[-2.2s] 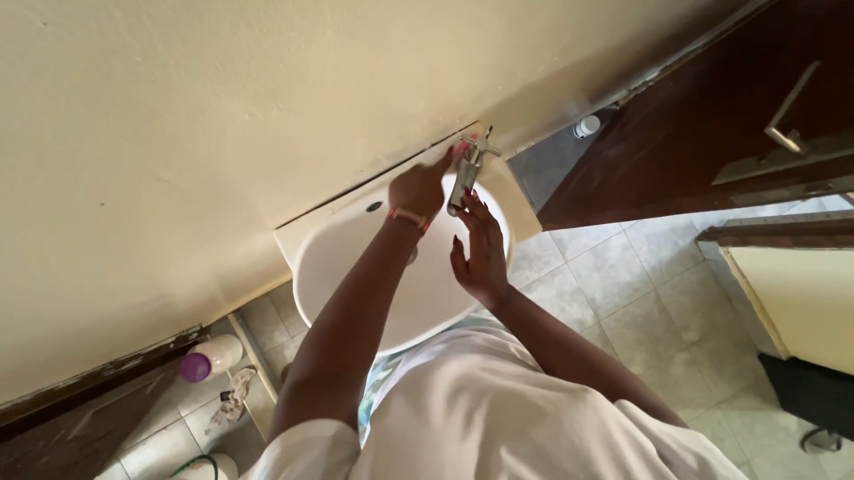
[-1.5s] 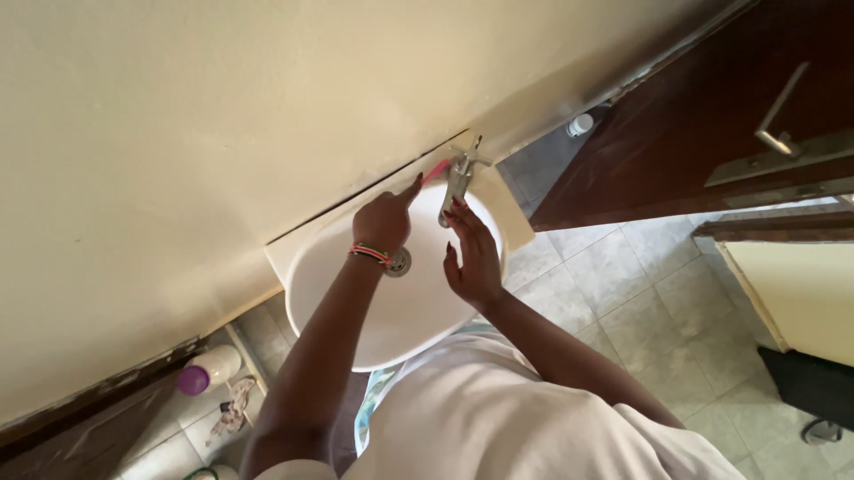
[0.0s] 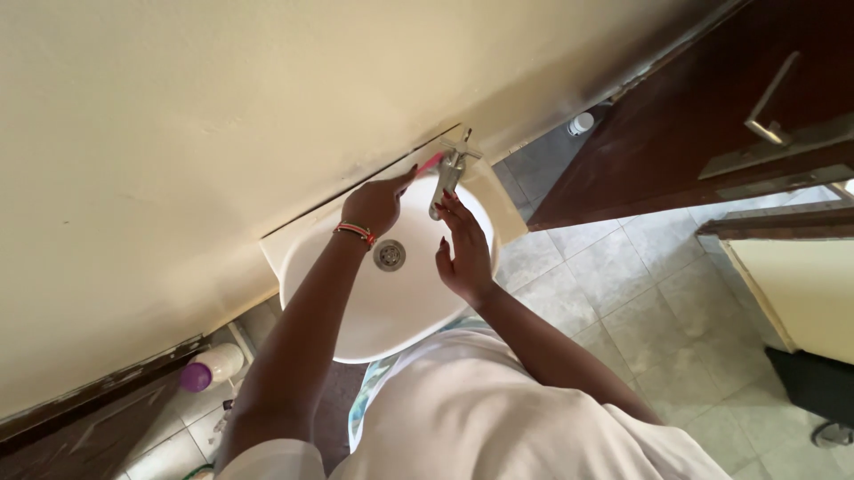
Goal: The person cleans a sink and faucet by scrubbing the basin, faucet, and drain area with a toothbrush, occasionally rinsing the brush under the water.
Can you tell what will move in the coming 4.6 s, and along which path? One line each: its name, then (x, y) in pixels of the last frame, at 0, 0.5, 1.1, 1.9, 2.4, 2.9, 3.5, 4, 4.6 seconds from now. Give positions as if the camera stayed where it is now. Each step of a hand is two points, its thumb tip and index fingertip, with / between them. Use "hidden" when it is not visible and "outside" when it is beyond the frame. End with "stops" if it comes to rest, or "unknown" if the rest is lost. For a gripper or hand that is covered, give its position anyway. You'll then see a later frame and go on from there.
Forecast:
pink toothbrush: (414, 175) (414, 177) (447, 148) (446, 240) (452, 201) (492, 157) (500, 155) (485, 140) (495, 127)
left hand: (393, 191)/(417, 166) (398, 192)/(418, 168) (421, 160)/(448, 141) (434, 279)/(437, 238) (440, 224)/(449, 194) (492, 191)/(486, 160) (504, 190)/(494, 160) (496, 169)/(482, 142) (501, 157)/(489, 121)
right hand: (448, 241)/(439, 209) (447, 240)/(439, 206) (450, 241)/(443, 204) (447, 258)/(434, 253) (494, 212)/(488, 205) (539, 172)/(540, 154) (538, 164)/(537, 145) (545, 165)/(544, 145) (545, 162)/(537, 149)

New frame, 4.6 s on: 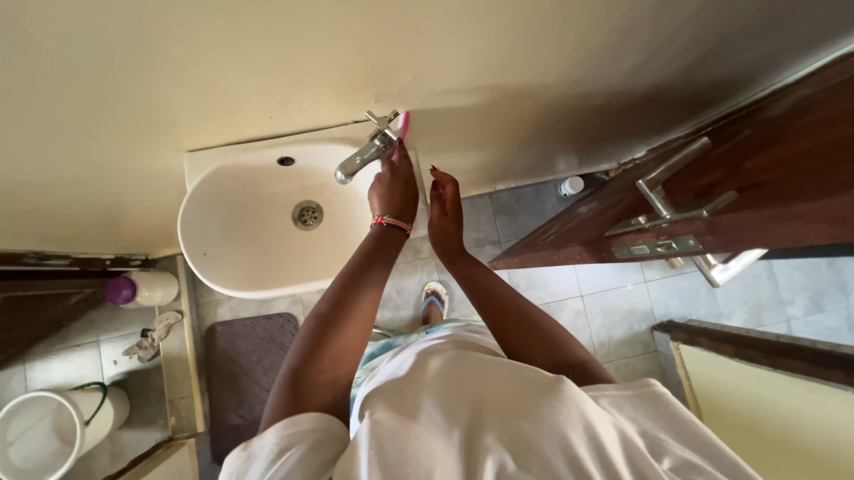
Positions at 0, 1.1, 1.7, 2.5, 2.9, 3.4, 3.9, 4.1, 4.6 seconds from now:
pink toothbrush: (399, 144) (409, 194) (403, 204) (412, 243) (403, 244) (413, 250) (417, 233) (400, 178) (393, 169)
left hand: (401, 173)/(395, 137) (389, 221)/(409, 187) (387, 228)/(399, 198) (409, 274)/(410, 243) (392, 277)/(400, 241) (404, 275)/(412, 243) (410, 268)/(415, 233) (395, 213)/(400, 178) (378, 199)/(394, 169)
right hand: (436, 188)/(432, 175) (447, 186)/(441, 169) (447, 182)/(439, 163) (446, 190)/(437, 168) (464, 183)/(443, 168) (463, 186)/(444, 170) (461, 184)/(444, 168) (457, 186)/(441, 168) (446, 188)/(435, 169)

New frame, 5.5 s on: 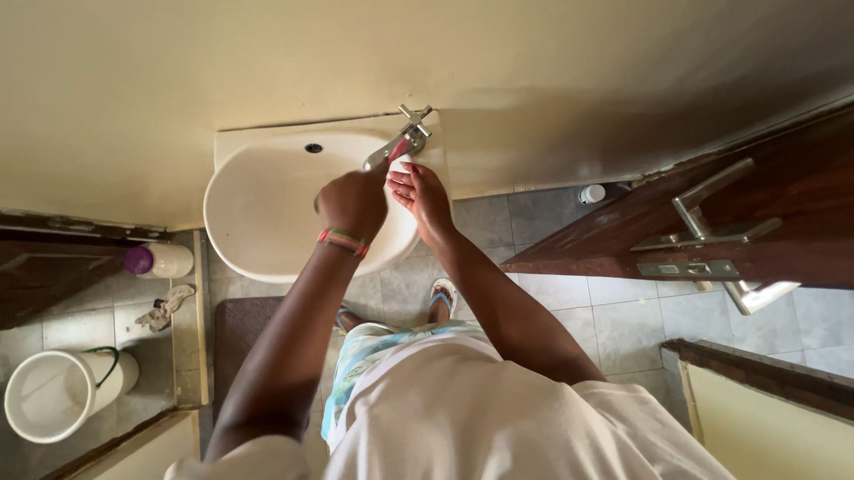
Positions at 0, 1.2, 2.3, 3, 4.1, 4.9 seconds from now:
pink toothbrush: (387, 163) (335, 154) (341, 152) (321, 161) (326, 159) (346, 146)
left hand: (372, 183)/(382, 163) (313, 162)/(340, 149) (348, 158)/(351, 155) (345, 168)/(332, 171) (356, 162)/(344, 168) (374, 165)/(360, 161)
right hand: (413, 168)/(402, 165) (349, 181)/(381, 162) (343, 190)/(381, 175) (341, 185)/(375, 167) (344, 187)/(381, 169) (342, 191)/(381, 174)

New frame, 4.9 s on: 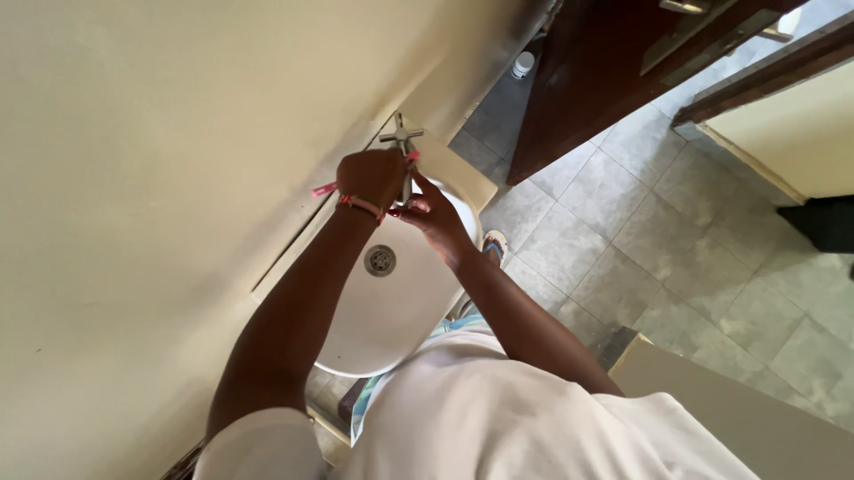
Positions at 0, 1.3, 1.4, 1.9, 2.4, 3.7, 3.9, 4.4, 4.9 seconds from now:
pink toothbrush: (370, 173) (417, 201) (416, 192) (438, 171) (427, 160) (482, 188) (483, 200) (491, 170) (470, 149)
left hand: (407, 168)/(391, 175) (416, 201)/(421, 203) (418, 194)/(426, 195) (433, 173)/(456, 162) (430, 164)/(437, 154) (436, 177)/(453, 176) (441, 180)/(453, 184) (430, 191)/(437, 193) (429, 194)/(430, 191)
right hand: (399, 213)/(411, 169) (413, 139)/(401, 164) (418, 135)/(408, 161) (431, 119)/(417, 153) (427, 115)/(410, 157) (444, 167)/(434, 180) (449, 170)/(439, 180) (460, 165)/(445, 167) (459, 149)/(450, 152)

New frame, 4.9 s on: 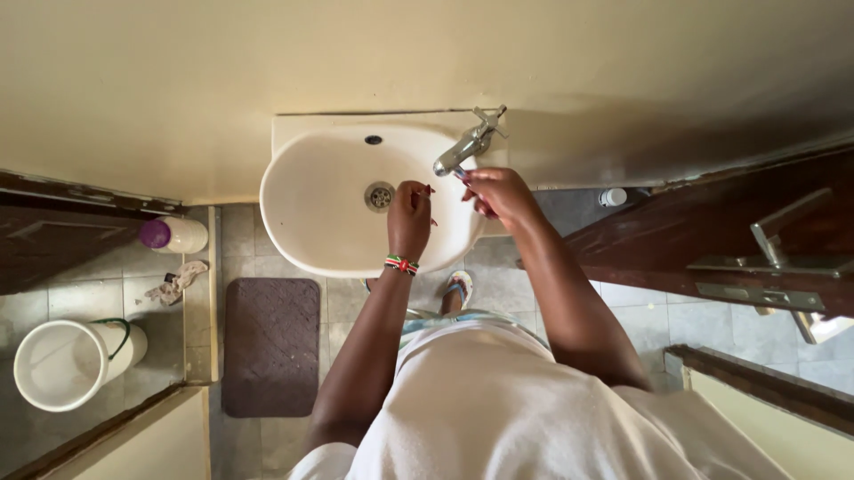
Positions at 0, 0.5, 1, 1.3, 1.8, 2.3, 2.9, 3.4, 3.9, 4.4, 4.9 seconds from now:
pink toothbrush: (478, 193) (477, 198) (502, 203) (507, 184) (482, 191) (481, 198) (495, 198) (486, 186) (499, 178) (457, 185) (428, 147)
left hand: (425, 193)/(427, 192) (432, 185)/(428, 162) (418, 191)/(416, 171) (413, 193)/(413, 174) (409, 194)/(411, 180) (409, 194)/(412, 183) (410, 199)/(415, 190) (411, 200)/(415, 191) (444, 206)/(448, 199) (436, 204)/(454, 185) (426, 146)/(426, 150)
right hand: (471, 185)/(463, 182) (466, 186)/(454, 183) (480, 175)/(469, 170) (484, 167)/(473, 167) (467, 182)/(465, 189) (462, 184)/(455, 186) (473, 172)/(462, 166) (472, 168)/(463, 173) (497, 175)/(485, 177) (457, 178)/(442, 176) (452, 175)/(441, 166)

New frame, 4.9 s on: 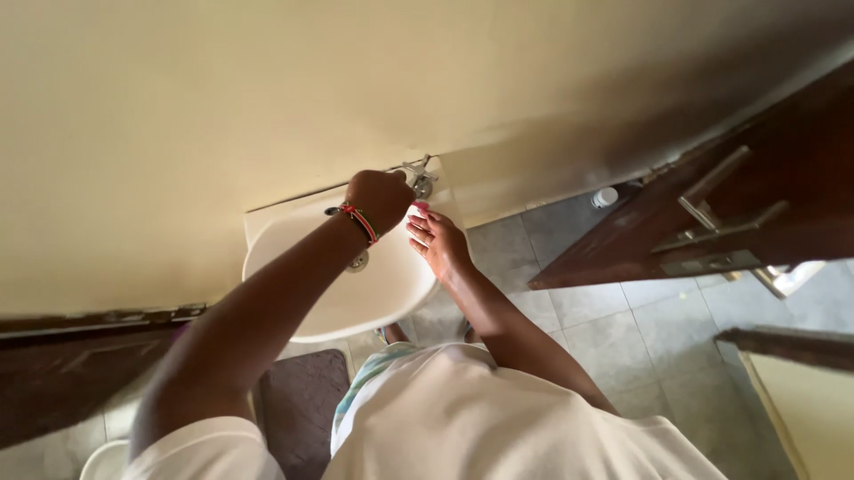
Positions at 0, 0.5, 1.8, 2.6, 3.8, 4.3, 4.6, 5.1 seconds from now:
pink toothbrush: (398, 201) hidden (359, 197) (359, 227) (365, 213) (364, 191) (370, 191) (355, 193)
left hand: (395, 201)/(397, 204) (382, 199)/(385, 191) (354, 196)/(359, 202) (346, 242)/(355, 232) (352, 220)/(368, 209) (351, 191)/(367, 190) (356, 190)/(372, 189) (342, 196)/(358, 193)
right hand: (432, 217)/(422, 211) (422, 210)/(417, 207) (431, 203)/(399, 215) (387, 223)/(403, 197) (391, 223)/(410, 202) (416, 223)/(425, 207) (421, 226)/(428, 206) (431, 228)/(431, 208)

